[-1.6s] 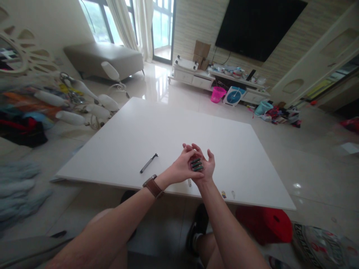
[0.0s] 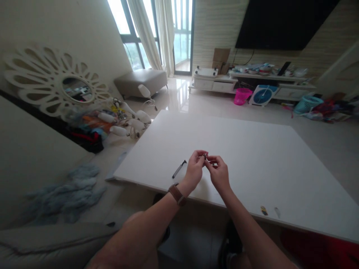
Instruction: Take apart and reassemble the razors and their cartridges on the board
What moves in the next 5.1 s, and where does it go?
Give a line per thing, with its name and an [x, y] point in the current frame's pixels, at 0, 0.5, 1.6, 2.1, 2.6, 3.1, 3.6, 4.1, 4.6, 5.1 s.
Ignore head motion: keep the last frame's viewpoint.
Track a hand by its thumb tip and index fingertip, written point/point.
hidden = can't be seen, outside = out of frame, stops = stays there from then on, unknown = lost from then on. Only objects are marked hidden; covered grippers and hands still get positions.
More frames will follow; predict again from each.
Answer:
black and silver razor handle: [179, 169] [179, 169] [179, 169] [179, 169] [188, 166] [219, 162] [221, 160] [214, 157] [210, 155] [210, 154]
black razor cartridge with green strip: [205, 158] [206, 157] [212, 157] [217, 156] [229, 166] [229, 160] [226, 156] [222, 160] stops
pair of black razor cartridges: [202, 159] hidden [150, 155] [150, 160] [150, 164] stops
left hand: [206, 156]/[207, 154] [205, 156]/[207, 154] [155, 157]/[151, 153] [159, 161]/[153, 156] [190, 168]/[189, 168] [219, 167]/[216, 165] [222, 163]/[221, 170] [224, 158]/[219, 161] [218, 154]/[214, 160] [219, 154]/[215, 160]
right hand: [206, 158]/[208, 159] [207, 158]/[207, 158] [213, 158]/[212, 158] [219, 157]/[215, 155] [230, 168]/[228, 168] [231, 157]/[232, 158] [230, 155]/[231, 156] [224, 157]/[227, 157] [223, 161]/[225, 155] [226, 156]/[223, 157]

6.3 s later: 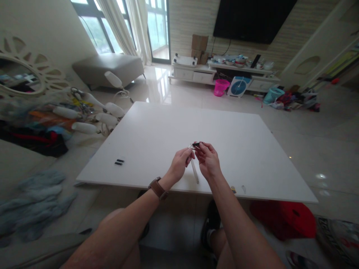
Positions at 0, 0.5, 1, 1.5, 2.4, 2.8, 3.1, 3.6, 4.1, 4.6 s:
right hand: [200, 144]/[203, 145] [199, 145]/[202, 145] [199, 143]/[201, 140] [198, 147]/[198, 144] [199, 147]/[197, 143] stops

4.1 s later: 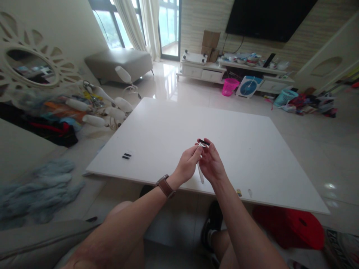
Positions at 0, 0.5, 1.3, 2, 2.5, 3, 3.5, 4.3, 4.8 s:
black and silver razor handle: [201, 146] [201, 146] [200, 147] [199, 149] [199, 148] [200, 148] [201, 148] [200, 150] [191, 150]
black razor cartridge with green strip: [204, 142] [204, 143] [202, 143] [202, 146] [202, 145] [204, 145] [205, 144] [205, 145] [194, 149]
left hand: [202, 146]/[201, 157] [202, 146]/[200, 157] [202, 147]/[202, 155] [202, 148]/[204, 157] [203, 147]/[201, 159] [204, 148]/[202, 159] [206, 148]/[202, 159] [207, 151]/[202, 158] [205, 156]/[197, 157]
right hand: [210, 144]/[206, 140] [208, 144]/[204, 143] [207, 146]/[206, 146] [204, 149]/[205, 150] [205, 149]/[205, 151] [206, 149]/[206, 148] [207, 148]/[206, 141] [210, 146]/[204, 141] [190, 150]/[194, 145]

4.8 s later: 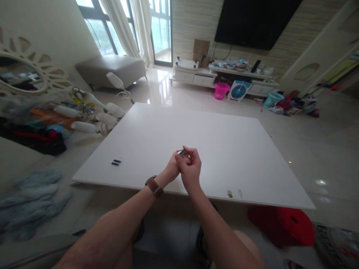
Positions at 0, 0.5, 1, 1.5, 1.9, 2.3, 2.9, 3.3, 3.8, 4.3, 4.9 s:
black and silver razor handle: [179, 154] [180, 156] [178, 155] [180, 160] [193, 166] [194, 167] [195, 168] [195, 169] [196, 170] [188, 167] [191, 168]
black razor cartridge with green strip: [182, 152] [182, 155] [180, 153] [186, 161] [198, 168] [199, 170] [200, 170] [200, 171] [201, 171] [186, 156] [190, 159]
left hand: [193, 160]/[186, 161] [193, 161]/[187, 160] [185, 156]/[177, 163] [176, 159]/[176, 165] [187, 163]/[190, 168] [189, 165]/[191, 169] [189, 165]/[190, 169] [187, 167]/[189, 171] [190, 169]/[191, 174] [194, 179]/[184, 172] [196, 183]/[188, 176]
right hand: [178, 154]/[183, 149] [180, 155]/[185, 150] [183, 150]/[177, 149] [213, 145]/[203, 141] [221, 147]/[211, 138] [221, 148]/[211, 139] [219, 145]/[207, 136] [214, 145]/[203, 137] [215, 144]/[204, 137] [211, 143]/[201, 137] [202, 145]/[195, 139]

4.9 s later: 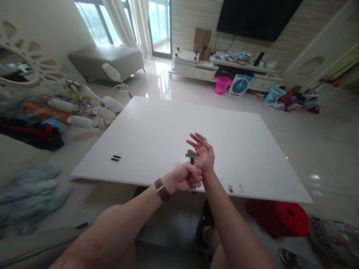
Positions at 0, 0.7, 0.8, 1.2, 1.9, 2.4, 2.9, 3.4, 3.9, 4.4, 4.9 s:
black razor cartridge with green strip: [192, 155] [185, 151] [185, 152] [189, 153] [190, 156] stops
left hand: [198, 178]/[190, 172] [191, 175]/[184, 167] [189, 176]/[184, 168] [194, 179]/[187, 170] [196, 184]/[189, 173] stops
right hand: [204, 140]/[196, 134] [192, 148]/[183, 150] [191, 149]/[182, 151] [195, 151]/[186, 148] [197, 155]/[186, 150] stops

